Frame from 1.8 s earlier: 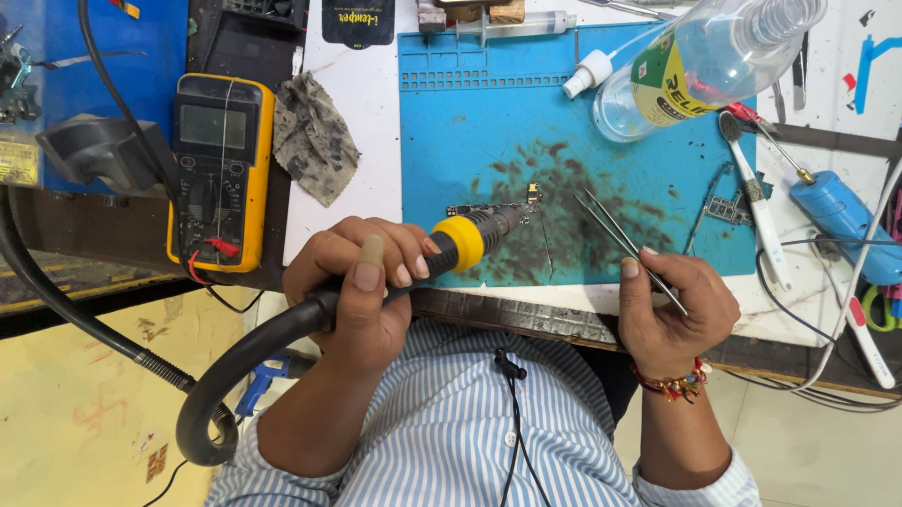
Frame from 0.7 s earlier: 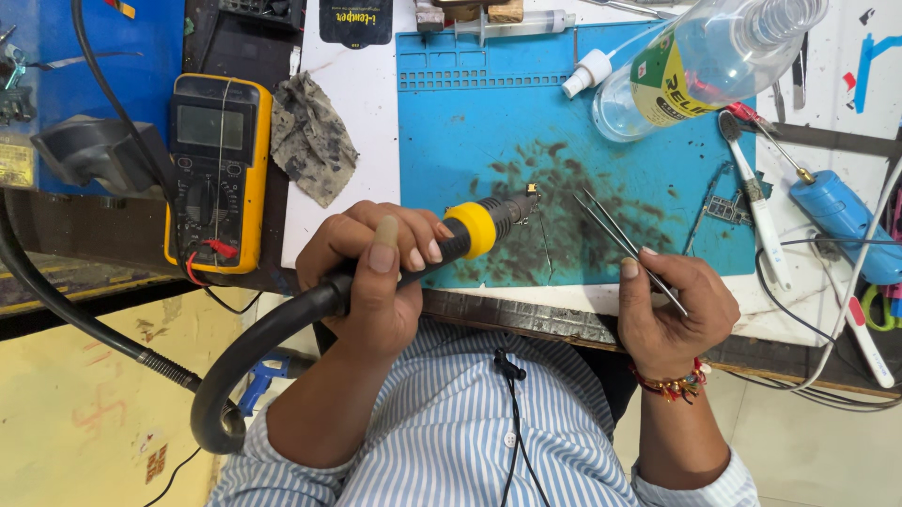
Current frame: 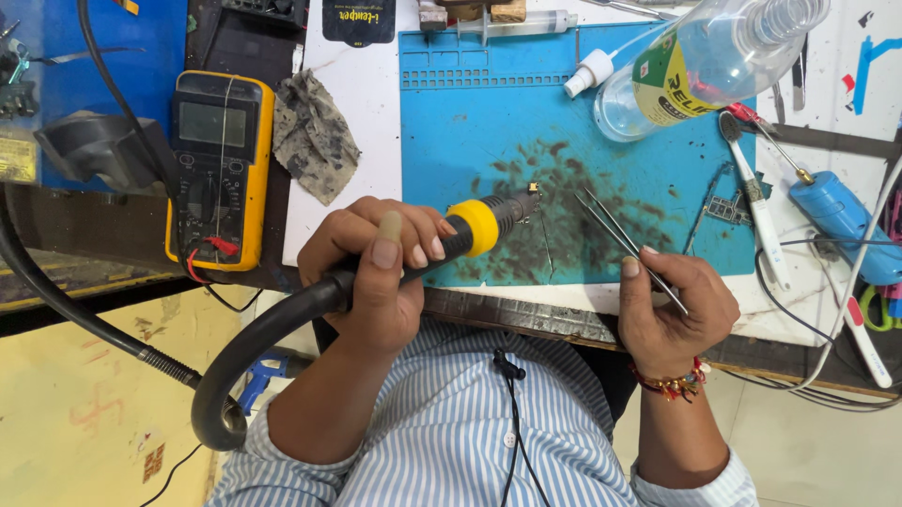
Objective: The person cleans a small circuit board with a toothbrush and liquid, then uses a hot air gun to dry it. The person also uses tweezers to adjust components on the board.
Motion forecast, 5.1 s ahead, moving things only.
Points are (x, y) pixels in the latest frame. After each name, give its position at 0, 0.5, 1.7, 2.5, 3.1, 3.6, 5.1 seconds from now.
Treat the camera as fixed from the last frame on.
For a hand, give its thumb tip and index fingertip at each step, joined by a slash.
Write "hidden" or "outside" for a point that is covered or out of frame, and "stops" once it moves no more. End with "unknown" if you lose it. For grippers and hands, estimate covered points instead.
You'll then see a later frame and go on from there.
black hot air gun with yellow collar: (469, 230) (448, 252) (416, 248) (438, 257) (432, 240) (404, 242) (416, 257)
left hand: (388, 241)/(388, 259) (363, 260)/(364, 282) (318, 261)/(323, 285) (347, 264)/(349, 289) (340, 254)/(342, 276) (304, 260)/(309, 284) (317, 270)/(323, 296)

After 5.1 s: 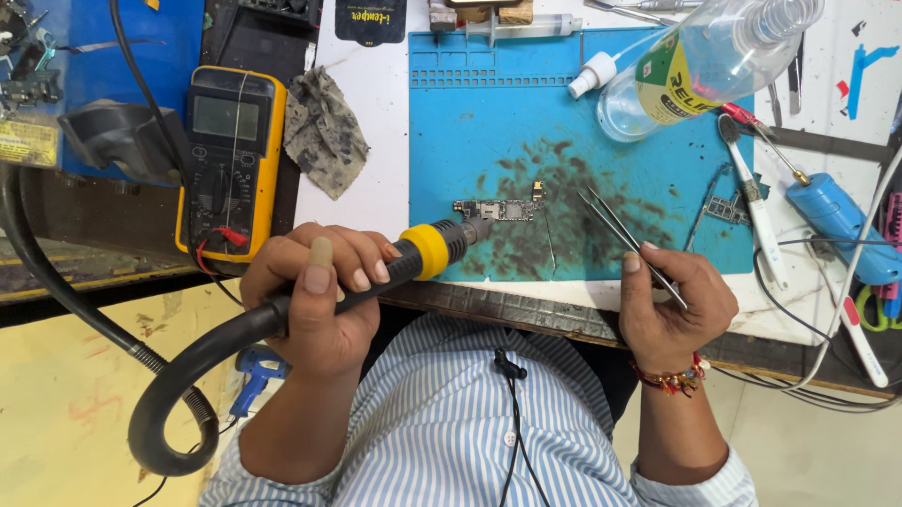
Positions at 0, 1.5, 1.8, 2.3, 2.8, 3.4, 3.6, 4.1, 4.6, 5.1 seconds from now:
black hot air gun with yellow collar: (421, 252) (119, 152) stops
metal tweezers: (633, 245) (629, 245) (638, 247) (644, 260) (646, 258) (636, 267) (613, 264) (582, 273) (574, 270) (563, 271)
small circuit board: (502, 210) (502, 210) (502, 210) (502, 210) (504, 208) (516, 203) stops
left hand: (321, 265)/(326, 291) (101, 255)/(190, 246) (128, 262)/(198, 252) (215, 254)/(170, 236) (477, 228)/(469, 195) (485, 232)/(476, 201) stops
right hand: (635, 252)/(648, 249) (637, 253)/(648, 254) (641, 253)/(653, 253) (650, 264)/(664, 257) (644, 256)/(657, 254) (600, 234)/(615, 226) (580, 243)/(596, 227) (548, 252)/(566, 237) (537, 251)/(557, 234) (530, 252)/(549, 236)

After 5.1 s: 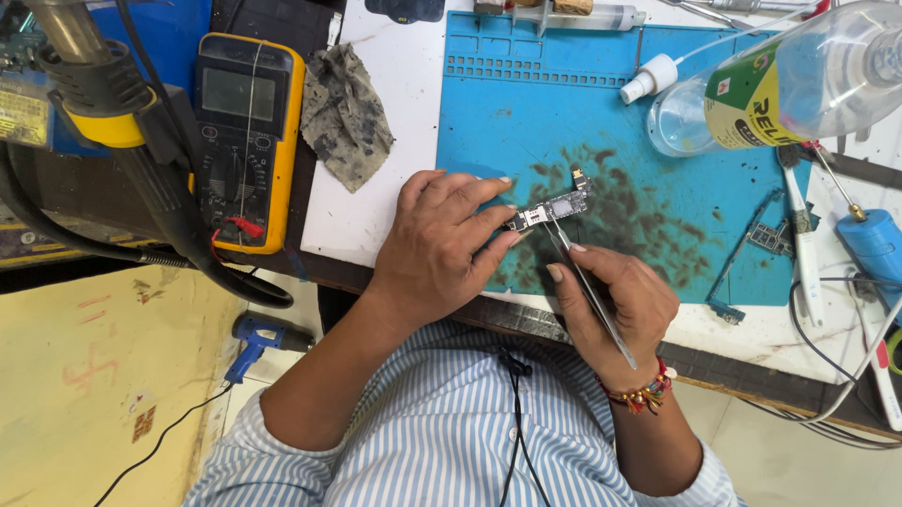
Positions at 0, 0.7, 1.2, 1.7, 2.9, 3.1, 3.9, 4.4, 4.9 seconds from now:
right hand: (555, 267)/(579, 253) (561, 269)/(577, 259) (556, 270)/(572, 258) (555, 271)/(569, 260) (552, 275)/(562, 262) (552, 276)/(562, 263) (567, 260)/(583, 242) (569, 261)/(579, 247) (573, 264)/(584, 254)

